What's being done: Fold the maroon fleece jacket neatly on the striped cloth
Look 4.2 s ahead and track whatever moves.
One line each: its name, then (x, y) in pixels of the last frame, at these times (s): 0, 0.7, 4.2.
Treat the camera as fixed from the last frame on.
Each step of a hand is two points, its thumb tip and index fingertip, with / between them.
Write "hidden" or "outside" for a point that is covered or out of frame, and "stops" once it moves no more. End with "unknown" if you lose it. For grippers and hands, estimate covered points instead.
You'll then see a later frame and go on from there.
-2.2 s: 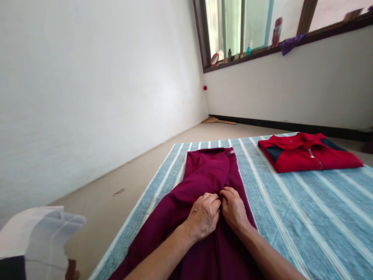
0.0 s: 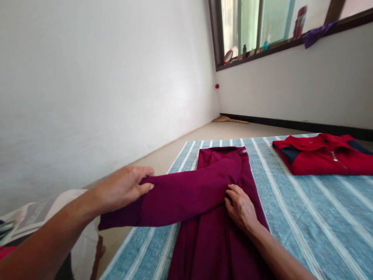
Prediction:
maroon fleece jacket: (216, 210) (228, 230) (221, 194)
left hand: (154, 188)/(148, 192) outside (228, 150)/(225, 151)
right hand: (227, 198)/(223, 195) (233, 188)/(232, 187) (232, 189)/(227, 180)

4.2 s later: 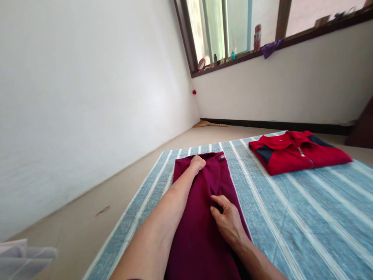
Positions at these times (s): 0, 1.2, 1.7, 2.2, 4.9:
left hand: (207, 159)/(204, 160) (209, 169)/(207, 166) (208, 163)/(207, 164) (211, 179)/(212, 177) (225, 237)/(218, 215)
right hand: (213, 208)/(207, 197) (216, 211)/(208, 200) (217, 211)/(210, 193) (217, 213)/(211, 195) (209, 160)/(211, 162)

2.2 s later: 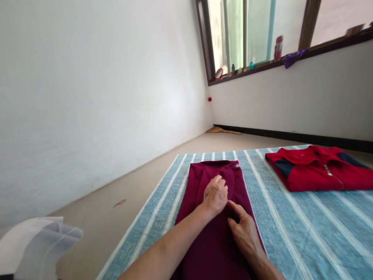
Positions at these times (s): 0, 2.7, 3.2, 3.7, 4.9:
left hand: (226, 185)/(227, 183) (239, 245)/(231, 222) (238, 245)/(234, 226) (240, 250)/(237, 225) (238, 247)/(237, 222)
right hand: (231, 220)/(225, 201) (223, 166)/(225, 168) (220, 165)/(223, 166) (222, 165)/(224, 166) (208, 188)/(213, 180)

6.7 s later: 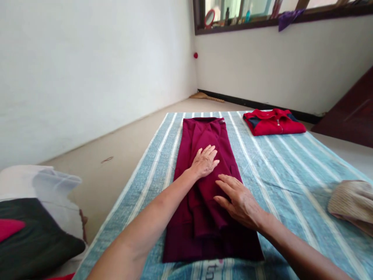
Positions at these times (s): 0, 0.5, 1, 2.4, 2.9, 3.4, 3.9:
left hand: (218, 161)/(217, 152) (217, 178)/(214, 166) (219, 207)/(217, 190) (224, 232)/(230, 234) (223, 227)/(228, 232) (203, 215)/(208, 216) (224, 229)/(228, 230)
right hand: (216, 197)/(214, 184) (216, 228)/(215, 200) (227, 231)/(224, 205) unknown

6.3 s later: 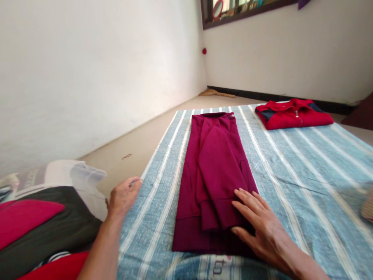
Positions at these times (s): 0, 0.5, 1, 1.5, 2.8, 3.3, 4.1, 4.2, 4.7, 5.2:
left hand: (143, 180)/(143, 179) (181, 183)/(184, 182) (180, 183)/(184, 182) (179, 181)/(184, 185) unknown
right hand: (235, 225)/(231, 205) (194, 230)/(198, 232) (197, 227)/(199, 234) (197, 228)/(199, 235) (197, 225)/(202, 230) (197, 228)/(201, 229) stops

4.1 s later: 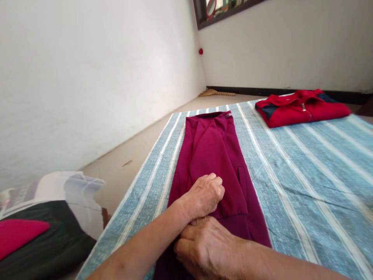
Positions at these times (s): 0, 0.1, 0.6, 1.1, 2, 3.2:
left hand: (219, 194)/(216, 200) (219, 193)/(217, 197) (177, 170)/(177, 177) (219, 193)/(217, 196) (218, 192)/(216, 198) (127, 169)/(129, 172)
right hand: (186, 263)/(188, 264) (186, 263)/(188, 264) (181, 262)/(188, 261) (183, 264)/(188, 262) (182, 268)/(186, 263) (178, 259)/(187, 260)

